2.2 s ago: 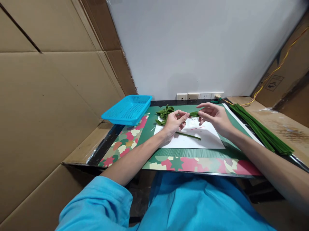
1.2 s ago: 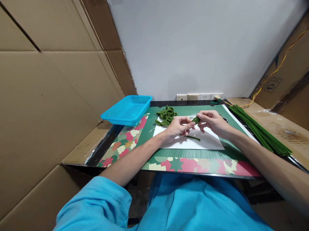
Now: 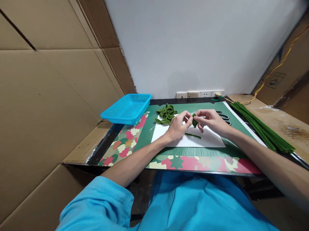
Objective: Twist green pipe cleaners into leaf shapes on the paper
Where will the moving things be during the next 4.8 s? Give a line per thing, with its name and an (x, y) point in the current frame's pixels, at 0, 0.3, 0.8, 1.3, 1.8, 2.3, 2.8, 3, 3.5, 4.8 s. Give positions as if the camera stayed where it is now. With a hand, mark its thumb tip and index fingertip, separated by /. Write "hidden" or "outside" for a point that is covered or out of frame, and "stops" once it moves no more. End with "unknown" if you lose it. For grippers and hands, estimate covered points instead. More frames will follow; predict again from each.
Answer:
green pipe cleaner leaf: (195, 121) (194, 121) (195, 120) (195, 120) (194, 119) (192, 114) (185, 107) (178, 103) (165, 106) (157, 107)
short green pipe cleaner: (190, 135) (190, 135) (190, 135) (190, 135) (190, 135) (190, 135) (190, 135) (182, 131) (182, 129) (179, 129)
left hand: (196, 117)/(192, 121) (196, 116)/(192, 120) (197, 116)/(193, 121) (199, 120)/(194, 121) (198, 119)/(193, 120) (199, 118)/(192, 121) (188, 107)/(185, 114) (178, 99)/(175, 109) (165, 106)/(168, 106) (157, 97)/(160, 99)
right hand: (193, 119)/(195, 122) (193, 118)/(196, 122) (195, 119)/(196, 122) (193, 120)/(196, 121) (193, 120)/(196, 121) (198, 111)/(194, 106) (188, 134)/(193, 134) (189, 135)/(192, 136) (193, 131)/(193, 133) (190, 132)/(186, 132)

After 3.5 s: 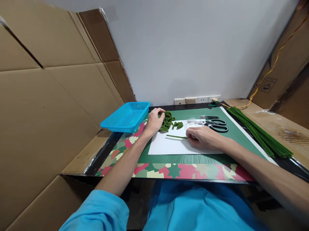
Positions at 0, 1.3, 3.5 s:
green pipe cleaner leaf: (163, 114) (156, 115) hidden
left hand: (164, 114)/(166, 113) (156, 106)/(159, 107) (159, 107)/(158, 107)
right hand: (191, 138)/(191, 140) (188, 139)/(184, 139) (190, 138)/(185, 137)

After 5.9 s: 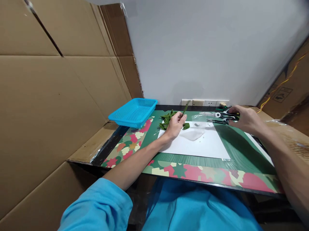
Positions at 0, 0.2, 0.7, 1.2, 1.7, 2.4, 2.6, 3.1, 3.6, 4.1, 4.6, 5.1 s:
short green pipe cleaner: (185, 110) (189, 114) (187, 113) (188, 123) (196, 124) (196, 122) (197, 122) (199, 124) (195, 127) (194, 130) (190, 130) (189, 128)
black and white scissors: (222, 116) (228, 109) (228, 104) (224, 106) (219, 110) (216, 115) (214, 115) (210, 116) (204, 120) (202, 122) (198, 126) (201, 124)
left hand: (189, 114)/(183, 121) (196, 122)/(188, 121) (195, 124)/(192, 127) (195, 124)/(191, 123) (196, 126)/(194, 131) (197, 125)/(194, 131) (198, 125)/(195, 132) (199, 127)/(198, 126) (199, 127)/(199, 130) (199, 128)/(199, 129) (199, 128)/(197, 130) (202, 127)/(195, 131)
right hand: (228, 119)/(229, 113) (236, 113)/(237, 108) (234, 110)/(237, 105) (231, 112)/(234, 104) (221, 118)/(219, 109) (206, 120)/(212, 114) (203, 122)/(209, 114) (202, 124)/(208, 116) (200, 127)/(204, 120) (199, 128)/(202, 122) (206, 131)/(200, 124) (202, 129)/(202, 122)

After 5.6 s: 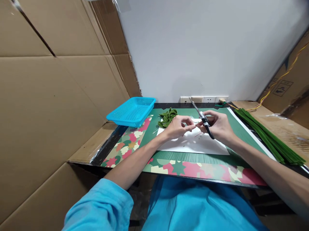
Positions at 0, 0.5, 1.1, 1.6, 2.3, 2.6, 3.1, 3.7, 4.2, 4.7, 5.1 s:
short green pipe cleaner: (186, 124) (186, 125) (188, 123) (187, 122) hidden hidden hidden hidden (174, 130) (184, 123) (200, 118)
black and white scissors: (203, 119) (205, 119) (207, 114) (206, 115) (205, 115) (206, 115) (206, 115) (205, 115) (205, 115) (201, 117) (206, 113)
left hand: (198, 126)/(194, 128) (197, 129)/(193, 129) (198, 125)/(196, 127) (198, 122)/(196, 123) (192, 115)/(193, 120) (193, 115)/(192, 119) (192, 114)/(192, 119) (191, 113)/(188, 120) (186, 106)/(185, 114) (178, 104)/(181, 109) (195, 114)/(195, 117)
right hand: (196, 131)/(200, 119) (195, 134)/(199, 121) (198, 125)/(203, 116) (197, 125)/(202, 117) (196, 125)/(201, 117) (197, 124)/(201, 117) (197, 125)/(201, 118) (196, 125)/(201, 118) (197, 124)/(200, 118) (194, 129)/(198, 120) (196, 124)/(201, 115)

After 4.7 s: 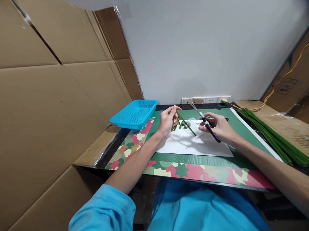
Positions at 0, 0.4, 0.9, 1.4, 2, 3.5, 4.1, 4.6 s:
short green pipe cleaner: (186, 124) (201, 119) (207, 124) (197, 109) (195, 107) (196, 119) (208, 112) (198, 122)
black and white scissors: (203, 119) (207, 115) (216, 108) (204, 119) (201, 125) (204, 126) stops
left hand: (180, 106)/(182, 111) (196, 116)/(197, 119) (197, 116)/(196, 119) (184, 110)/(182, 111) (183, 111)/(181, 112) (196, 123)/(194, 114) (198, 121)/(198, 116) (196, 120)/(194, 113)
right hand: (196, 130)/(200, 121) (198, 126)/(203, 116) (208, 117)/(213, 111) (206, 127)/(204, 120) (209, 129)/(202, 123) (201, 125)/(198, 129) (207, 118)/(200, 109) (204, 126)/(194, 125)

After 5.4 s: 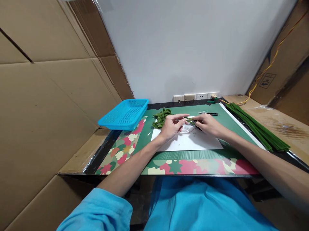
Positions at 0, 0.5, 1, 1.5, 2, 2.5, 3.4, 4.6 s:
left hand: (188, 119)/(190, 116) (187, 120)/(190, 118) (183, 115)/(184, 114) (184, 115)/(185, 115) (188, 117)/(185, 114) (188, 116)/(186, 115) stops
right hand: (196, 123)/(186, 123) (195, 124)/(188, 128) (191, 120)/(187, 115) (192, 118)/(191, 115) stops

